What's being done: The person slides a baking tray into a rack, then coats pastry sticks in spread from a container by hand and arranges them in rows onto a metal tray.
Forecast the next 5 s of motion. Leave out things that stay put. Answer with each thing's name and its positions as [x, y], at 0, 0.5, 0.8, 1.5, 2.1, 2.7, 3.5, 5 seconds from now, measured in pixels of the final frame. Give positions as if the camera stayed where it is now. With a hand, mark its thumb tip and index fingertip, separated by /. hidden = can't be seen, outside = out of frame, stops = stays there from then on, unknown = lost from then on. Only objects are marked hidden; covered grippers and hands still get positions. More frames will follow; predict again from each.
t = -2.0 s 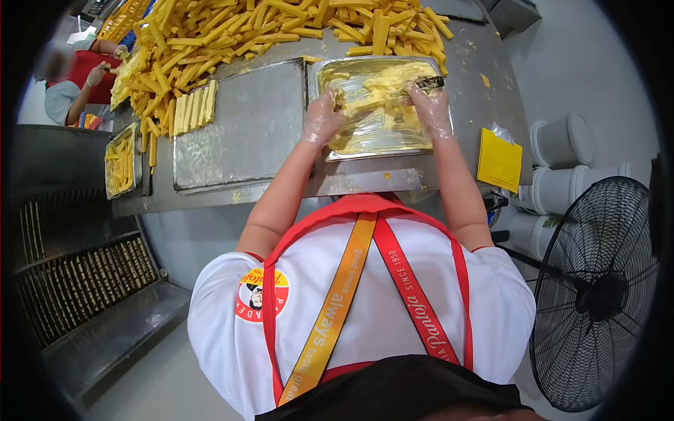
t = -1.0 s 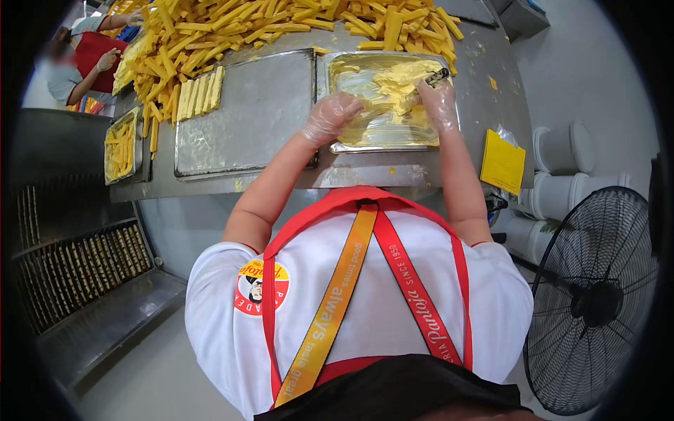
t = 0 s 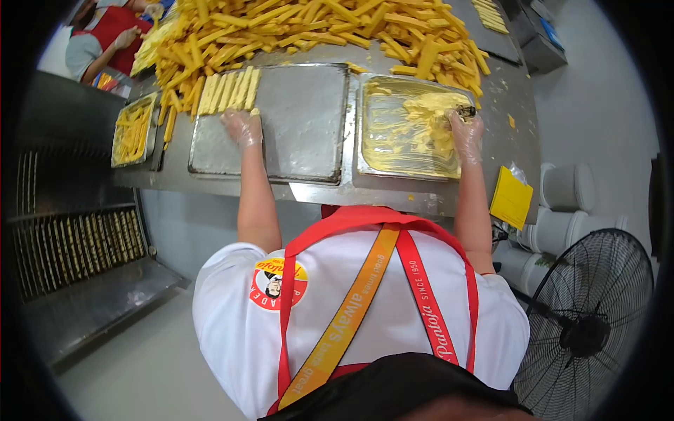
black-handled spreader: [463, 113] [449, 123] [467, 122] [470, 120] [453, 118] [459, 124] [489, 130] [442, 134]
yellow pastry stick: hidden hidden [420, 52] [414, 114] [401, 127] [405, 127] [374, 111] [262, 88]
left hand: [253, 107]/[242, 105] [429, 85]/[422, 74] [424, 80]/[418, 73] [394, 116]/[398, 102] [386, 125]/[385, 108] [383, 130]/[385, 118] [353, 123]/[349, 114] [423, 67]/[421, 57]
right hand: [443, 115]/[445, 113] [443, 121]/[447, 113] [457, 121]/[461, 114] [457, 118]/[459, 112] [441, 118]/[440, 114] [446, 120]/[447, 116] [476, 125]/[481, 128] [438, 133]/[440, 122]

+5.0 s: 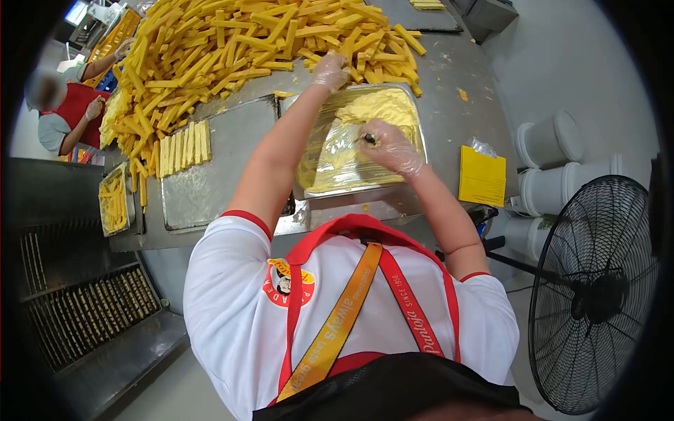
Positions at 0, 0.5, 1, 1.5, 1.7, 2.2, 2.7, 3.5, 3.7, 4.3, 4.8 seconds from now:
black-handled spreader: [370, 139] [399, 116] [396, 122] [390, 122] [394, 120] [389, 122] [400, 121] [389, 118] [367, 137] [399, 107] [407, 140]
yellow pastry stick: [347, 55] [328, 83] [343, 142] [343, 145] [343, 145] [344, 152] [318, 145] [212, 138] stops
yellow pastry stick: hidden hidden hidden hidden hidden hidden hidden hidden hidden [302, 70] [347, 136]
left hand: [347, 72]/[343, 62] [315, 91]/[310, 81] [319, 153]/[325, 140] [321, 155]/[324, 142] [323, 155]/[320, 138] [325, 157]/[322, 139] [300, 157]/[295, 148] [220, 158]/[210, 160] [251, 126]/[240, 118] [289, 74]/[290, 65] [333, 137]/[329, 128]
right hand: [364, 139]/[365, 127] [386, 129]/[387, 121] [380, 128]/[383, 117] [376, 125]/[377, 117] [378, 124]/[381, 116] [376, 123]/[376, 119] [384, 125]/[386, 123] [371, 127]/[374, 121] [359, 134]/[362, 125] [380, 116]/[384, 109] [395, 151]/[395, 136]

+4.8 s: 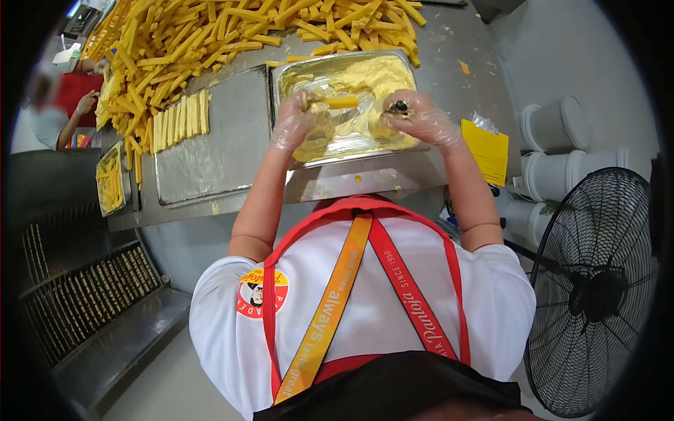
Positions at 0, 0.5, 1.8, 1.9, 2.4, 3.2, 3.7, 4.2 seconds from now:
black-handled spreader: [400, 107] [408, 80] [388, 75] [383, 77] [395, 87] [368, 74] [361, 82] [403, 78]
yellow pastry stick: [337, 103] [348, 103] [345, 110] [340, 117] [210, 107] stops
yellow pastry stick: hidden hidden hidden hidden hidden hidden [259, 41] [324, 100]
left hand: [322, 104]/[318, 96] [324, 116]/[319, 89] [317, 128]/[321, 116] [314, 129]/[317, 116] [212, 124]/[207, 127] [246, 57]/[249, 51] [252, 45]/[255, 31] [312, 104]/[309, 86]
right hand: [387, 119]/[388, 104] [390, 87]/[389, 82] [373, 80]/[375, 74] [365, 87]/[365, 78] [378, 91]/[383, 87] [350, 88]/[354, 82] [351, 85]/[355, 74] [389, 78]/[394, 68]

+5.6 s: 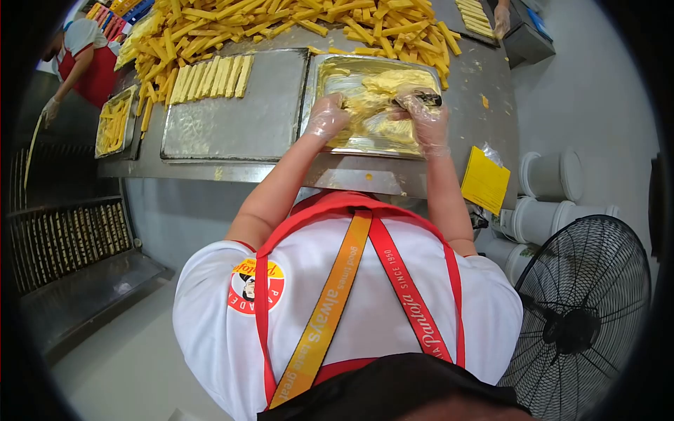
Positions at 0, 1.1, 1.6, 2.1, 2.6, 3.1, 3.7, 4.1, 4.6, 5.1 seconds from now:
black-handled spreader: [423, 100] [421, 85] [396, 92] [414, 92] [401, 112] [426, 105] [426, 107] [431, 102] [427, 89] [431, 100]
yellow pastry stick: [365, 106] [252, 73] stops
yellow pastry stick: hidden hidden hidden [349, 52] [364, 113] [372, 110] [370, 111] [372, 112] [374, 113] [263, 74]
left hand: [345, 112]/[344, 106] [268, 74]/[251, 69] [322, 36]/[319, 31] [330, 59]/[327, 51] [347, 113]/[352, 86] [348, 113]/[352, 91] [349, 116]/[345, 108] [351, 116]/[352, 110] [347, 118]/[355, 113] [262, 92]/[255, 92]
right hand: [408, 97]/[408, 92] [405, 86]/[411, 83] [393, 88]/[396, 82] [407, 90]/[410, 86] [390, 106]/[394, 101] [413, 101]/[411, 99] [409, 102]/[412, 99] [418, 98]/[420, 93] [413, 88]/[412, 83] [417, 97]/[419, 97]

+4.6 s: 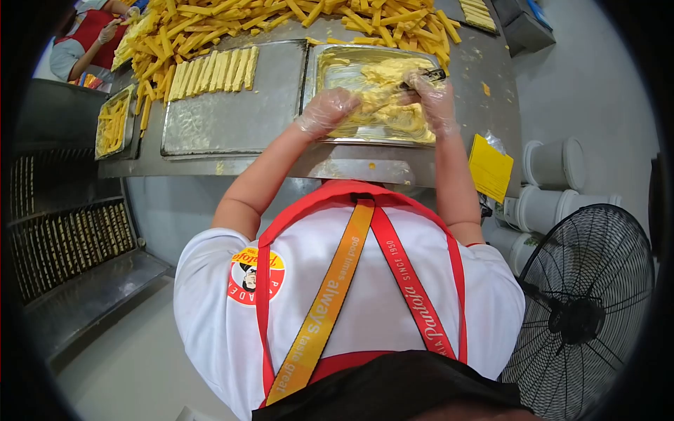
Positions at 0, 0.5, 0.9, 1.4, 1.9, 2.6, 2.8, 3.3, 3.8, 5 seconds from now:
black-handled spreader: [429, 77] [433, 88] [375, 104] [397, 85] [430, 72] [424, 89] [398, 98] [430, 87] [429, 96] [421, 86]
yellow pastry stick: [375, 102] [259, 67] stops
yellow pastry stick: hidden hidden hidden hidden [319, 10] [373, 96] [371, 94] [373, 93] [373, 98] [270, 63]
left hand: [348, 107]/[356, 102] [261, 85]/[255, 85] [259, 79]/[244, 71] [315, 27]/[316, 19] [307, 19]/[299, 18] [353, 100]/[353, 79] [356, 99]/[356, 74] [349, 100]/[347, 87] [348, 104]/[346, 94] [266, 83]/[261, 83]
right hand: [414, 75]/[413, 71] [418, 85]/[421, 85] [368, 101]/[371, 96] [391, 87]/[393, 87] [410, 77]/[414, 72] [407, 89]/[414, 83] [387, 96]/[390, 87] [416, 85]/[415, 80] [416, 91]/[417, 88] [404, 86]/[409, 86]

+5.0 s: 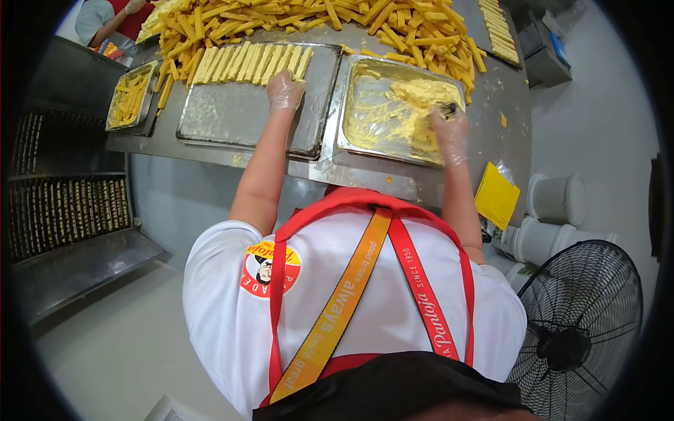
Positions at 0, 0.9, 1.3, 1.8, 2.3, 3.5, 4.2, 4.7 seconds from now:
black-handled spreader: [448, 111] [454, 100] [439, 107] [442, 118] [442, 118] [456, 126] [468, 115] [459, 127]
yellow pastry stick: hidden hidden [396, 38] [406, 111] [405, 118] [403, 120] [412, 121] [314, 61]
left hand: [297, 82]/[291, 82] [390, 44]/[383, 29] [381, 33]/[380, 20] [395, 113]/[396, 101] [393, 116]/[391, 105] [384, 120]/[382, 111] [382, 120]/[389, 117] [313, 83]/[308, 81]
right hand: [433, 108]/[437, 108] [441, 97]/[448, 96] [433, 105]/[439, 100] [437, 120]/[440, 113] [435, 115]/[435, 110] [446, 120]/[447, 117] [454, 109]/[456, 110] [446, 122]/[448, 123]

